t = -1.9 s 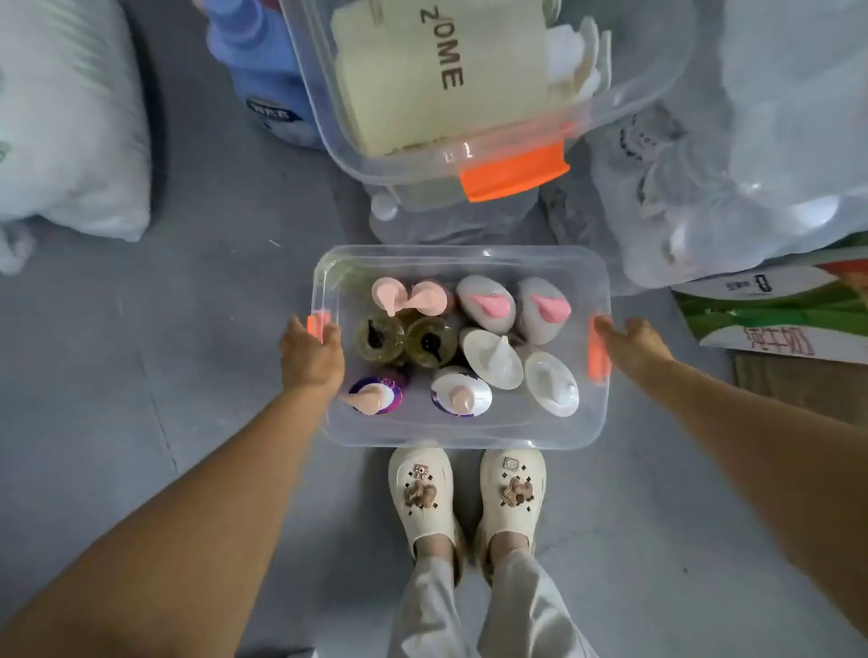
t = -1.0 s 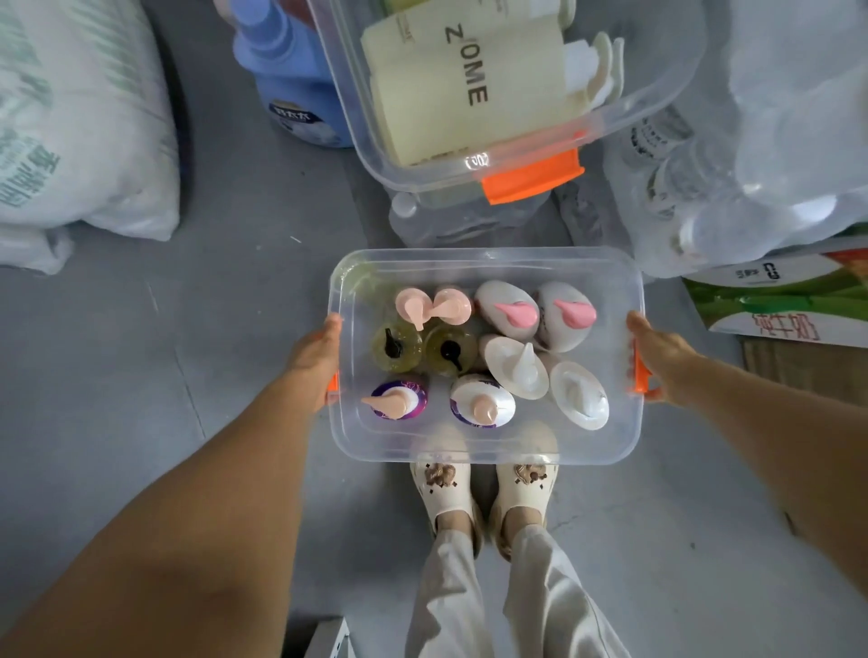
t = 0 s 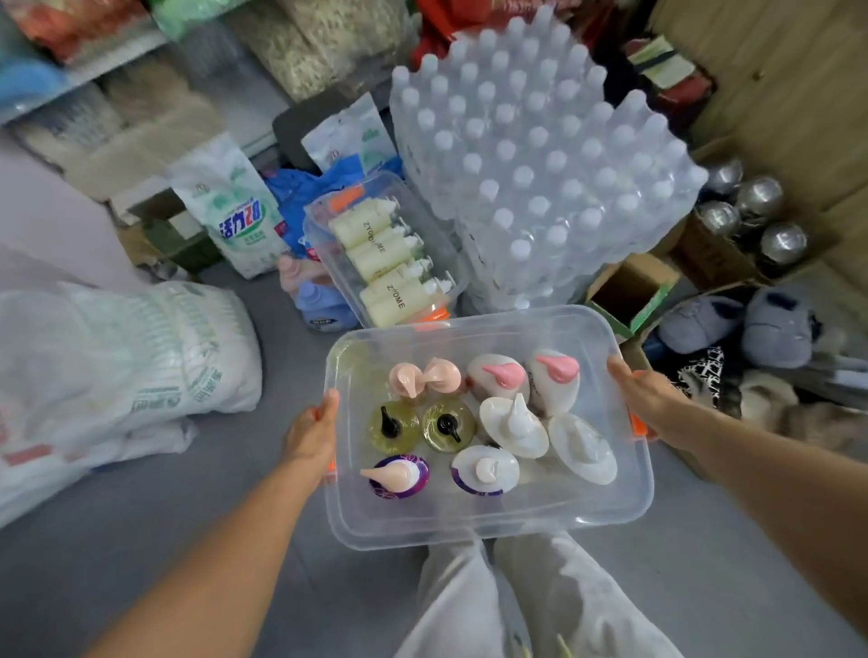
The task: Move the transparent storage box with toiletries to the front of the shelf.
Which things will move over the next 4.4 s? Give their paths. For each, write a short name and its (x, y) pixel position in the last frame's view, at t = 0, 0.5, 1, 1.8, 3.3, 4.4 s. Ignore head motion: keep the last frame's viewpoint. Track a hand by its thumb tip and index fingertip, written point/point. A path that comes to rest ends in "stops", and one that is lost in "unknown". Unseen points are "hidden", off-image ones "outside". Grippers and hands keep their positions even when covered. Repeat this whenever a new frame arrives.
clear storage box of assorted pump bottles: (486, 427) (627, 508) outside outside hidden hidden
left hand: (332, 384)/(336, 418) (495, 329)/(465, 348) outside/(867, 498) outside unknown
right hand: (612, 352)/(611, 390) outside/(834, 624) outside unknown

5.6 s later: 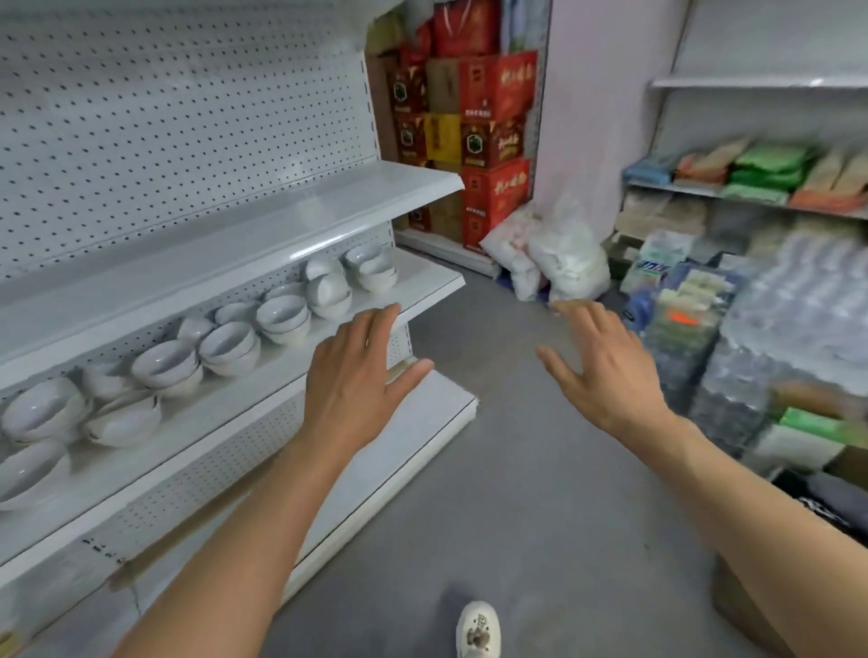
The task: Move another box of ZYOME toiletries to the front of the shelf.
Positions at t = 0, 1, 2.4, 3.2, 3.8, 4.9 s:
clear storage box of ZYOME bottles: (689, 305) (689, 305) (689, 305) (690, 304) (692, 302) (655, 276)
left hand: (424, 358)/(393, 312) (673, 186)/(662, 174) (714, 224)/(714, 226) (717, 276)/(713, 276) (727, 273)/(708, 280) (717, 247)/(705, 258)
right hand: (540, 348)/(556, 310) (730, 193)/(741, 178) (736, 242)/(748, 248) (704, 315)/(687, 326) (701, 317)/(684, 312) (642, 286)/(627, 280)

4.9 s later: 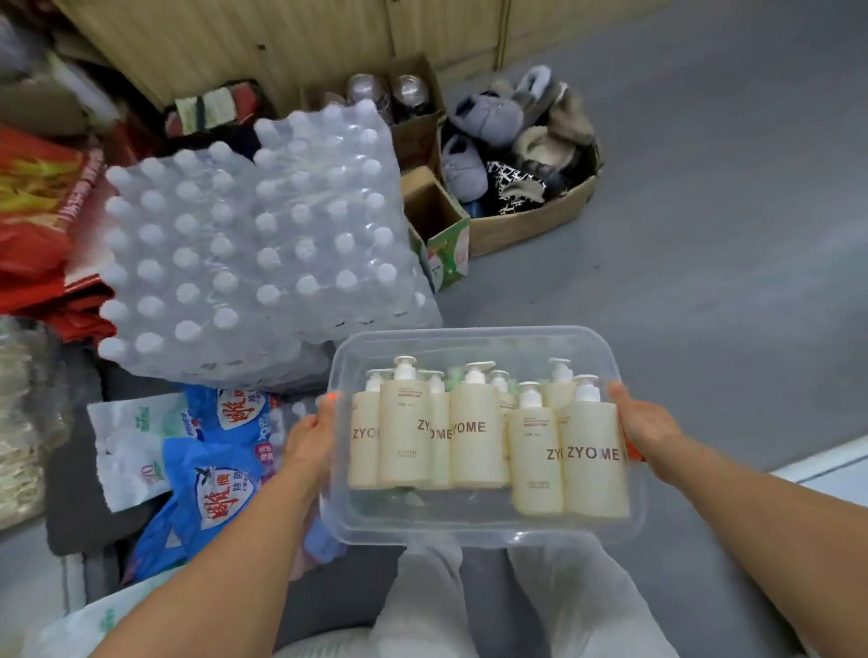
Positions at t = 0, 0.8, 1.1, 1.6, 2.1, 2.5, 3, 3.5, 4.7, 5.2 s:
clear storage box of ZYOME bottles: (481, 437) (823, 213) outside outside outside outside outside outside outside outside
left hand: (332, 390)/(337, 415) (715, 67)/(648, 143) outside/(804, 39) outside outside outside outside outside outside outside
right hand: (616, 378)/(609, 429) outside outside outside outside outside outside outside outside outside

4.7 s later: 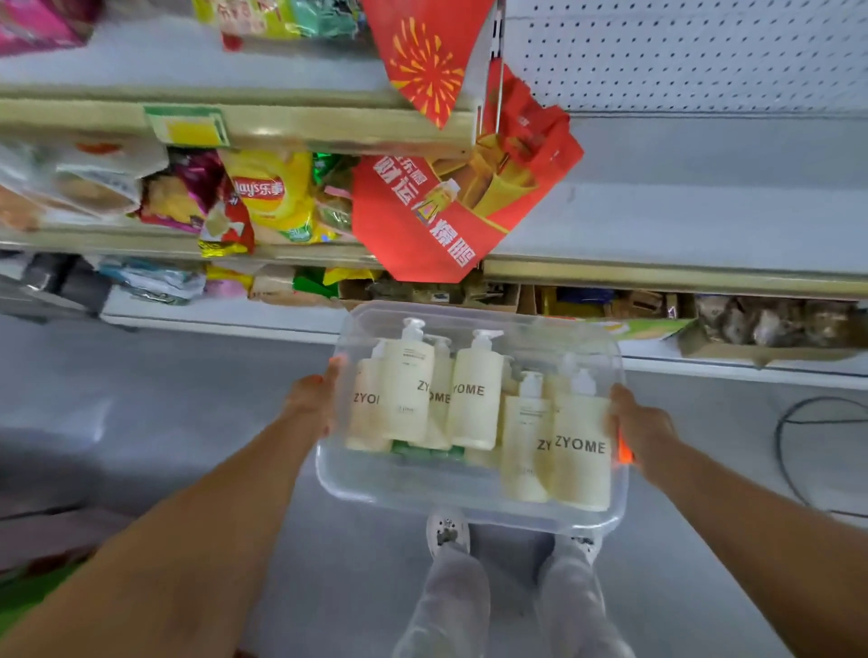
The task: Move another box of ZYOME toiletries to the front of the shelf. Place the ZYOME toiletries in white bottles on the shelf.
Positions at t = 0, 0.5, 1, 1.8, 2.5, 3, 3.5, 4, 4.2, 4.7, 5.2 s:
white ZYOME pump bottle: (476, 395) (476, 395) (476, 395) (470, 390) (599, 214) outside outside outside outside outside outside
white ZYOME pump bottle: (406, 387) (406, 387) (405, 376) (398, 401) (431, 254) outside outside outside outside outside outside
left hand: (338, 352)/(336, 409) (334, 347)/(332, 391) (418, 356)/(376, 336) (415, 382)/(396, 374) (455, 173)/(452, 188) outside outside outside outside outside outside
right hand: (613, 385)/(610, 420) (609, 374)/(610, 406) (457, 358)/(489, 339) (455, 369)/(484, 336) (590, 176)/(625, 81) outside outside outside outside outside outside

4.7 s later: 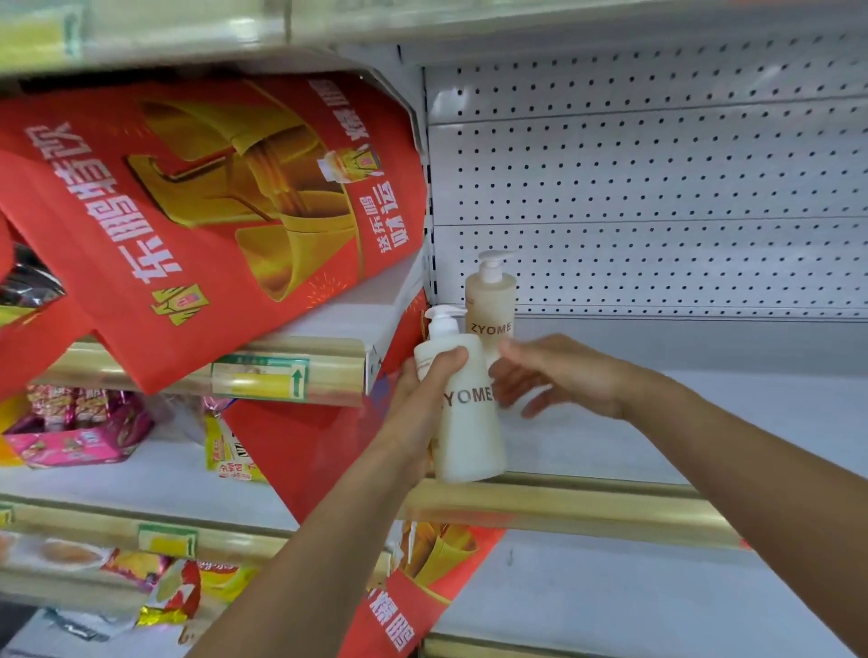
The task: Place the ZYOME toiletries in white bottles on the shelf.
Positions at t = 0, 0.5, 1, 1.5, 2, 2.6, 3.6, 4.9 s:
white ZYOME pump bottle: (460, 404) (566, 353) (560, 327) (552, 319) stops
white ZYOME pump bottle: outside outside outside outside outside outside outside (624, 648)
left hand: (468, 352)/(457, 353) (485, 256)/(458, 239) (516, 291)/(497, 277) (527, 285)/(499, 271) (522, 320)/(486, 273) outside/(395, 567) outside outside/(465, 608)
right hand: (490, 346)/(491, 376) (550, 384)/(569, 339) (544, 354)/(566, 317) (539, 350)/(550, 309) (556, 341)/(581, 304) (488, 646)/(499, 574) outside (588, 622)/(615, 581)

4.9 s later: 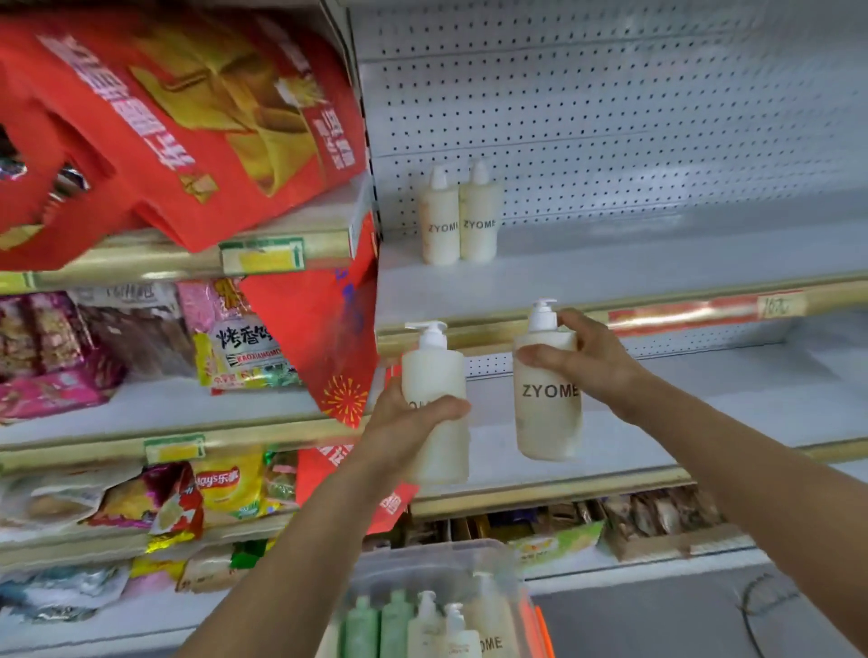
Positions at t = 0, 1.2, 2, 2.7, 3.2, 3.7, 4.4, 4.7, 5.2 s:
white ZYOME pump bottle: (547, 391) (523, 222) (514, 221) (518, 222) (518, 222) (518, 222) hidden hidden hidden
white ZYOME pump bottle: (435, 411) (459, 254) (437, 247) (408, 251) (418, 258) stops
white ZYOME pump bottle: outside outside outside outside outside outside outside outside (359, 629)
white ZYOME pump bottle: (460, 640) (460, 640) (460, 640) (460, 640) (460, 640) (460, 640) outside outside (438, 617)
left hand: (466, 409)/(446, 380) (485, 237)/(455, 233) (474, 236)/(433, 212) (448, 244)/(387, 224) (423, 334)/(396, 295) (345, 622)/(331, 594) outside/(326, 644) outside/(327, 652) (386, 623)/(355, 587)
right hand: (521, 353)/(535, 336) (515, 202)/(522, 176) (518, 220)/(527, 183) (504, 240)/(499, 205) (492, 318)/(488, 287) (454, 597)/(456, 563) outside/(473, 633) outside/(464, 627) (431, 601)/(453, 572)

